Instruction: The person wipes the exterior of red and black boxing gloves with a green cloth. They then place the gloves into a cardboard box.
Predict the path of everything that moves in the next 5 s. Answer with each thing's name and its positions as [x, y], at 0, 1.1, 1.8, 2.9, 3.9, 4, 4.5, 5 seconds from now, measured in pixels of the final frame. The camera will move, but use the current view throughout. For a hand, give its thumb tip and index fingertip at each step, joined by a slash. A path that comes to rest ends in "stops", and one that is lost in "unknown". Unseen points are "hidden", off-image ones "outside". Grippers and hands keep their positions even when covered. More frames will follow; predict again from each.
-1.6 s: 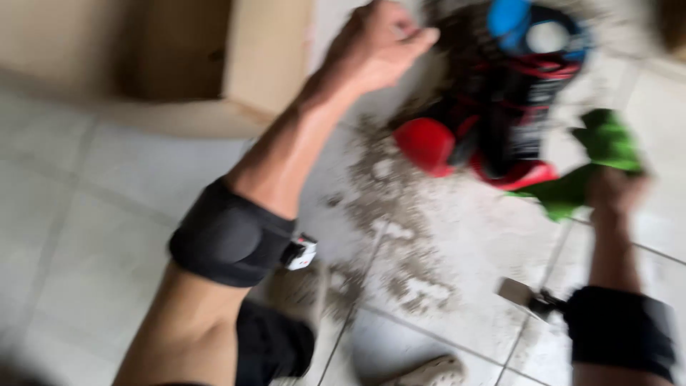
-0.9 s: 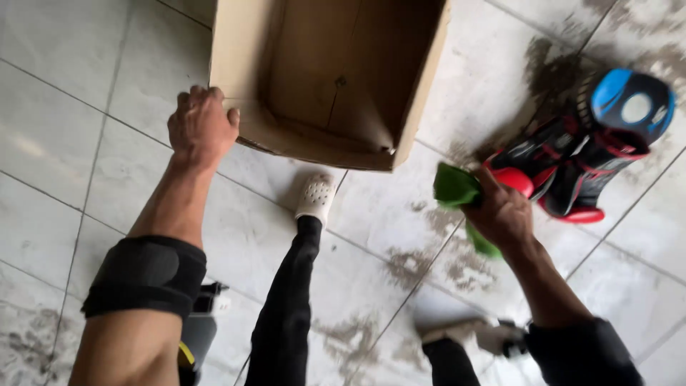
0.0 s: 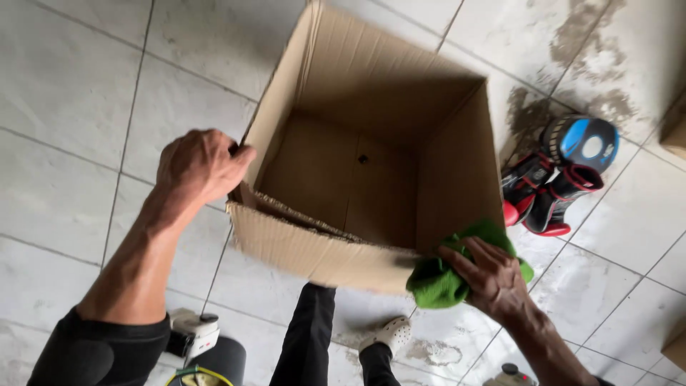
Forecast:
large open cardboard box: [364, 161] [341, 142] [295, 115] [278, 140] [380, 158] [448, 202] outside [565, 383]
green cloth: [450, 270] [433, 201] [445, 175] [376, 197] [473, 359] outside outside outside
left hand: [245, 149]/[219, 171] [278, 199]/[270, 194] [424, 204]/[389, 122] [364, 213]/[326, 158] [258, 272]/[268, 252] [313, 269]/[299, 240] [404, 331]/[377, 300] [561, 326]/[546, 295]
right hand: [450, 281]/[441, 246] [429, 195]/[436, 181] [438, 169]/[434, 163] [365, 203]/[362, 186] [492, 371]/[486, 329] outside/[580, 384] outside outside

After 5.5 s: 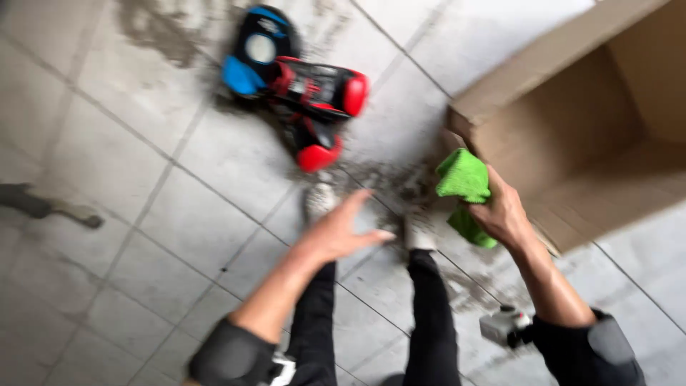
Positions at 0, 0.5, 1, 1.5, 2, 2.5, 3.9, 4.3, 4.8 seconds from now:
green cloth: [464, 188] [413, 98] [405, 26] outside [423, 107] outside [641, 110] [631, 112] [621, 125]
red and black boxing glove: [322, 89] [322, 89] [302, 74] [313, 34] [467, 68] [645, 108] [592, 107] [597, 102] [624, 102]
left hand: [381, 238]/[363, 192] [296, 113]/[283, 98] [276, 32]/[262, 40] outside unknown
right hand: [465, 204]/[466, 172] [406, 97]/[404, 94] [398, 13]/[409, 1] [377, 5]/outside [432, 137]/[434, 140] [663, 136]/[681, 107] [630, 110]/[653, 117] [618, 124]/[630, 113] [643, 132]/[653, 125]

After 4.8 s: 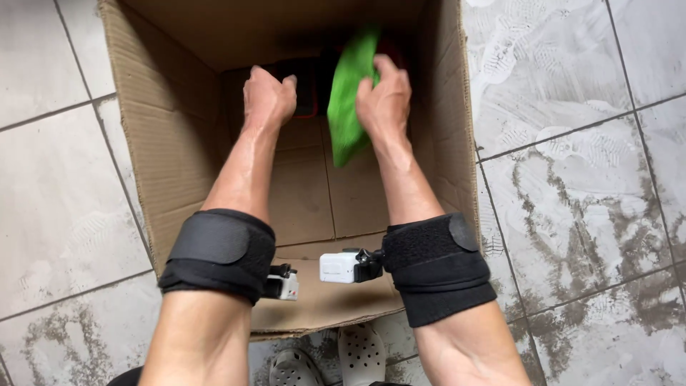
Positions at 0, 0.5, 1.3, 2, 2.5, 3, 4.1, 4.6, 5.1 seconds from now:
green cloth: [348, 94] [284, 128] [87, 165] hidden hidden outside outside outside outside
red and black boxing glove: [319, 84] [350, 82] [360, 88] [348, 104] stops
left hand: [289, 78]/[268, 81] [282, 123]/[278, 95] [89, 140]/[61, 120] unknown
right hand: [367, 77]/[368, 60] [305, 67]/[287, 84] [390, 98]/[387, 105] [295, 98]/[309, 125] unknown

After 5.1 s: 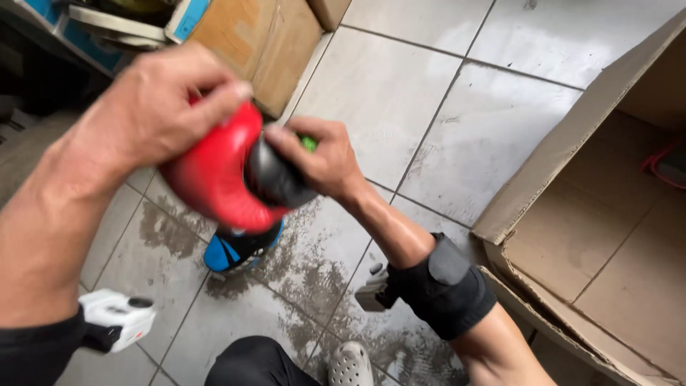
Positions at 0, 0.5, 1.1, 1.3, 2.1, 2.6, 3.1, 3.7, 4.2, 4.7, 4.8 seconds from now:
green cloth: [308, 144] [362, 140] [415, 79] [393, 100] [340, 129] [356, 152] [452, 153] [433, 128] [384, 134] [455, 103] [449, 99]
red and black boxing glove: [238, 166] [313, 127] [320, 155] [322, 129] [301, 148] [304, 208] [307, 239] [312, 192] [280, 134] [346, 134] [348, 138]
left hand: [240, 97]/[225, 84] [280, 112]/[285, 87] [306, 103]/[288, 80] [292, 82]/[292, 77] [287, 85]/[313, 92] [331, 137]/[329, 119] [316, 152]/[315, 162] [381, 162]/[347, 137] [387, 186]/[385, 132] [333, 184]/[331, 104] [325, 190]/[331, 106]
right hand: [277, 138]/[282, 141] [394, 80]/[357, 81] [394, 85]/[438, 24] [367, 129]/[400, 62] [338, 136]/[332, 72] [364, 143]/[354, 105] [456, 106]/[402, 118] [441, 101]/[422, 88] [377, 131]/[369, 93] [465, 82]/[433, 62] [462, 80]/[428, 65]

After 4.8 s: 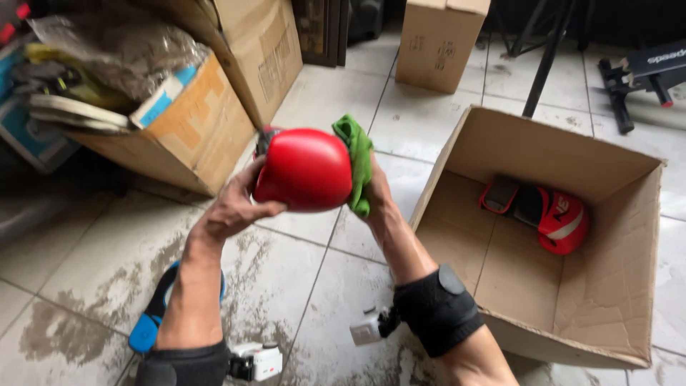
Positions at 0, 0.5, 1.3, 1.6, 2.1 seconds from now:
green cloth: [357, 161] [345, 161] [337, 216] [375, 142] [311, 158]
red and black boxing glove: [303, 168] [301, 187] [298, 129] [283, 141] [226, 135]
left hand: [285, 212]/[283, 161] [293, 238]/[300, 183] [285, 204]/[285, 163] [247, 141]/[268, 135] [139, 134]/[175, 113]
right hand: [363, 149]/[341, 142] [350, 148]/[341, 137] [324, 151]/[330, 129] [380, 119]/[358, 109] [310, 167]/[315, 139]

